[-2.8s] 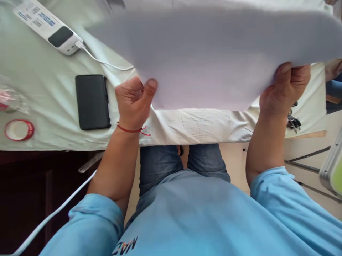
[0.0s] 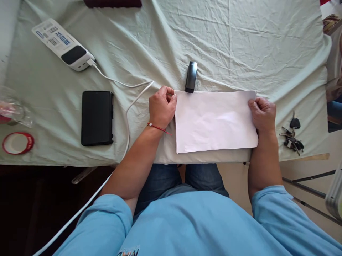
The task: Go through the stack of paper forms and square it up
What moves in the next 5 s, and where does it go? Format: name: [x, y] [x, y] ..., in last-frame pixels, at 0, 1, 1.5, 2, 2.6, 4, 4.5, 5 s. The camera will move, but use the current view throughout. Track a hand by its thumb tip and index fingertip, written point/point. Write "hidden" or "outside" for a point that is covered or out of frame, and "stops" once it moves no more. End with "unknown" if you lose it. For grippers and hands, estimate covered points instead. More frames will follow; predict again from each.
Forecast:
stack of white paper forms: [216, 121] [224, 126] [224, 122] [223, 126] [220, 134] [216, 124] [217, 117] [217, 114]
left hand: [174, 96]/[175, 97] [178, 100]/[185, 99] [178, 97]/[182, 89] [176, 103]/[187, 89] [181, 100]/[182, 82] [186, 111]/[181, 105] [187, 115]/[177, 113] [186, 112]/[175, 112]
right hand: [246, 98]/[251, 108] [253, 109]/[253, 111] [255, 107]/[256, 109] unknown

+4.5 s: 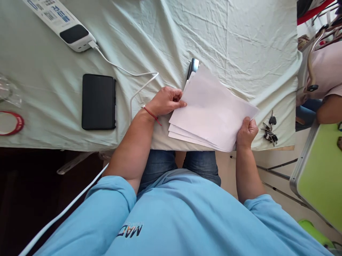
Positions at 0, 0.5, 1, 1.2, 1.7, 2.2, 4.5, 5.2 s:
stack of white paper forms: [212, 110] [212, 108] [212, 107] [212, 105] [212, 108] [210, 111] [216, 103] [209, 120]
left hand: [186, 106]/[177, 104] [185, 104]/[175, 103] [186, 108]/[181, 102] [184, 103]/[174, 103] [184, 93]/[179, 98] [173, 104]/[173, 109] [185, 108]/[178, 115] [173, 99]/[173, 106]
right hand: [248, 116]/[244, 125] [248, 116]/[242, 123] [249, 116]/[242, 124] [250, 116]/[243, 124] [247, 116]/[241, 124] [244, 115]/[239, 124] [243, 108]/[237, 110] [233, 116]/[231, 120]

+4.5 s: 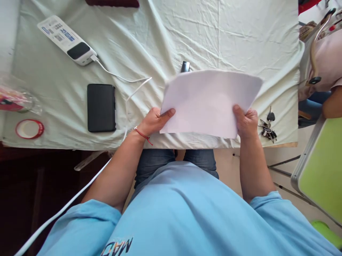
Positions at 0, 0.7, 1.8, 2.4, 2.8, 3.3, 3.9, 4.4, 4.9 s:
stack of white paper forms: [207, 103] [203, 119] [206, 115] [206, 115] [208, 119] [203, 122] [201, 123] [201, 119] [201, 117]
black stapler: [185, 68] [185, 68] [185, 68] [183, 75] [183, 81] stops
left hand: [176, 110]/[173, 116] [168, 101]/[168, 108] [172, 92]/[173, 95] [170, 96]/[179, 83] [171, 98]/[168, 82] [169, 116]/[165, 110] [171, 120]/[168, 123] [170, 118]/[164, 125] [168, 117]/[163, 124]
right hand: [233, 106]/[230, 109] [226, 115]/[226, 118] [231, 111]/[234, 116] [234, 111]/[236, 117] [237, 114]/[237, 118] [237, 115]/[234, 117] [232, 114]/[233, 122] [234, 114]/[234, 124] [235, 115]/[234, 123]

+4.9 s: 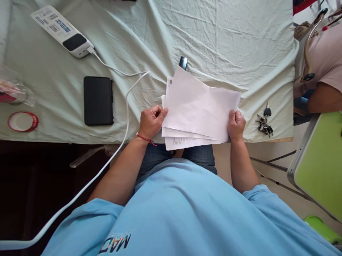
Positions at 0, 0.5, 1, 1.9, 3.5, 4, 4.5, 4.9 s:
stack of white paper forms: [199, 112] [200, 114] [199, 117] [202, 124] [202, 127] [199, 126] [194, 129] [189, 130]
left hand: [167, 111]/[161, 119] [169, 115]/[162, 120] [164, 108]/[162, 117] [165, 114]/[164, 119] [167, 105]/[170, 107] [167, 106]/[171, 107] [165, 106]/[175, 100] [165, 108]/[175, 99]
right hand: [233, 109]/[231, 119] [233, 110]/[232, 119] [232, 109]/[234, 120] [234, 112]/[234, 119] [223, 118]/[225, 117] [229, 114]/[224, 107] [214, 116]/[203, 116] [195, 119]/[184, 118]

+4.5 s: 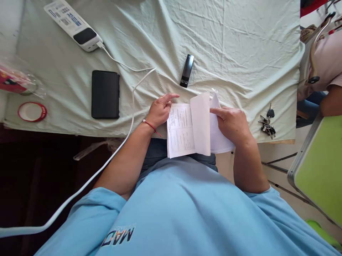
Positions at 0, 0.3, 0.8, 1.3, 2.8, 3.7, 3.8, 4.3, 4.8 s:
stack of white paper forms: [198, 127] [192, 128] [189, 128] [202, 129] [208, 113] stops
left hand: [169, 103]/[179, 98] [170, 105]/[179, 96] [172, 95]/[178, 98] [171, 107]/[177, 105] [179, 98]/[175, 107] [171, 93]/[173, 97] [172, 91]/[174, 95] [180, 70]/[175, 65] [186, 67]/[178, 72]
right hand: [218, 115]/[207, 114] [199, 117]/[188, 116] [192, 117]/[184, 115] [230, 118]/[232, 109] [241, 106]/[232, 109] [232, 108]/[230, 110] [233, 106]/[231, 111] stops

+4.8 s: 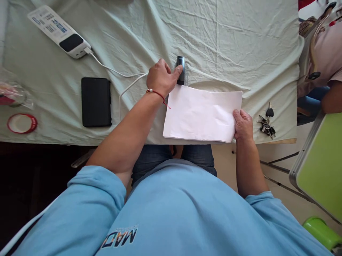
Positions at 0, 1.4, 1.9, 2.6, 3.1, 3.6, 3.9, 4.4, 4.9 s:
stack of white paper forms: [203, 114] [198, 131] [199, 131] [199, 119] [203, 126] [203, 127] [204, 127] [203, 129] [205, 126]
black stapler: [181, 71] [173, 89] stops
left hand: [180, 69]/[171, 75] [162, 105]/[163, 103] [162, 109]/[164, 113] [164, 93]/[167, 94] [168, 107]/[167, 111] [163, 109]/[169, 95] [164, 112]/[170, 96] [170, 112]/[167, 107] [174, 116]/[166, 120]
right hand: [232, 109]/[231, 110] [227, 117]/[224, 117] [229, 118]/[225, 118] [228, 112]/[229, 118] [230, 117]/[232, 124] [229, 118]/[232, 125] [230, 117]/[231, 121] [234, 121]/[233, 124] [238, 121]/[235, 123]

